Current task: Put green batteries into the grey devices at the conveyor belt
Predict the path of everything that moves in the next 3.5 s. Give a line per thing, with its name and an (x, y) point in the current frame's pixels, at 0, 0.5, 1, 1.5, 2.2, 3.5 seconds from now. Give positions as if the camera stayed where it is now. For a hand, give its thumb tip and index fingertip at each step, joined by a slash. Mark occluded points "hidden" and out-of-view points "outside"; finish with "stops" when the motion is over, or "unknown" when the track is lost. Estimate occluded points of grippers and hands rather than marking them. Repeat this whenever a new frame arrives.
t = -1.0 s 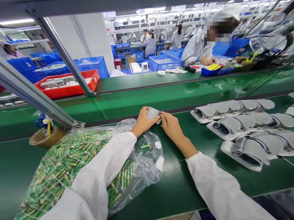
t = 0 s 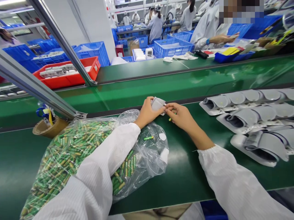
handful of green batteries: (169, 116) (168, 115) (168, 113) (168, 114) (166, 108) (167, 110)
right hand: (164, 110)/(164, 107) (168, 108)/(164, 106) (167, 107)/(166, 105) (168, 107)/(166, 106) (168, 104)/(171, 110) (168, 105)/(167, 106)

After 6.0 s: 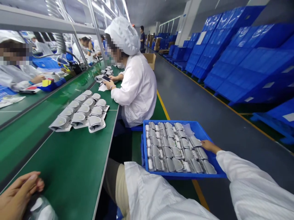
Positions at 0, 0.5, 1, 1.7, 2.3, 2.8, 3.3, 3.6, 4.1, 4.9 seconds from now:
grey cuff device: (60, 124) (60, 124) (60, 124) (60, 124) (60, 131) (1, 166) outside outside outside outside

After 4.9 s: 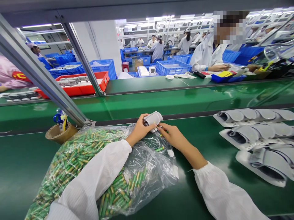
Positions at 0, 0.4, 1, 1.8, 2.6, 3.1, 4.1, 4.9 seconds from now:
grey cuff device: (153, 120) (153, 118) (150, 119) (150, 120) (149, 118) (147, 117) (152, 121) (152, 120)
handful of green batteries: (160, 128) (160, 126) (159, 125) (158, 124) (152, 126) (150, 126) (157, 126) (158, 126)
left hand: (157, 126)/(150, 116) (157, 125)/(150, 116) (153, 122)/(147, 115) (153, 123)/(147, 116) (152, 119)/(146, 118) (150, 118)/(145, 115) (155, 122)/(149, 117) (155, 121)/(149, 117)
right hand: (158, 128)/(156, 127) (159, 128)/(157, 126) (158, 127)/(152, 124) (159, 123)/(158, 123) (156, 126)/(151, 124) (155, 126)/(149, 122) (164, 121)/(162, 122) (162, 121)/(163, 122)

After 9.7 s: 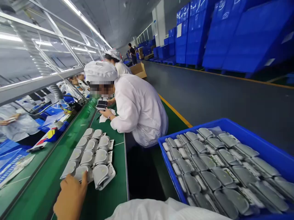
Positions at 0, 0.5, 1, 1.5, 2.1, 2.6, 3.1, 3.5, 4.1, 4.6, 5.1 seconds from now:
grey cuff device: (83, 174) outside outside outside outside outside outside outside outside outside outside

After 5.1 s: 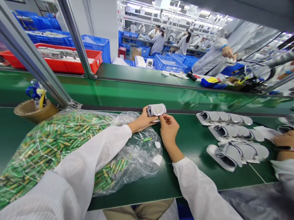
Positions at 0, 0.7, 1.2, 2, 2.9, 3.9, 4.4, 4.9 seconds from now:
grey cuff device: (156, 111) (154, 110) (154, 110) (152, 108) (158, 113) (159, 115) (144, 116) outside
handful of green batteries: (158, 120) (156, 119) (155, 119) (163, 123) (158, 123) hidden hidden hidden
left hand: (158, 118)/(152, 107) (157, 117)/(149, 106) (156, 119)/(150, 105) (154, 117)/(147, 103) (158, 123)/(152, 105) (158, 122)/(152, 109) (137, 128)/(135, 105) outside
right hand: (161, 115)/(161, 115) (161, 118)/(158, 114) (159, 119)/(158, 116) (164, 128)/(160, 115) (160, 120)/(162, 119) (158, 126)/(159, 121) (163, 126)/(162, 126) (147, 124)/(147, 119)

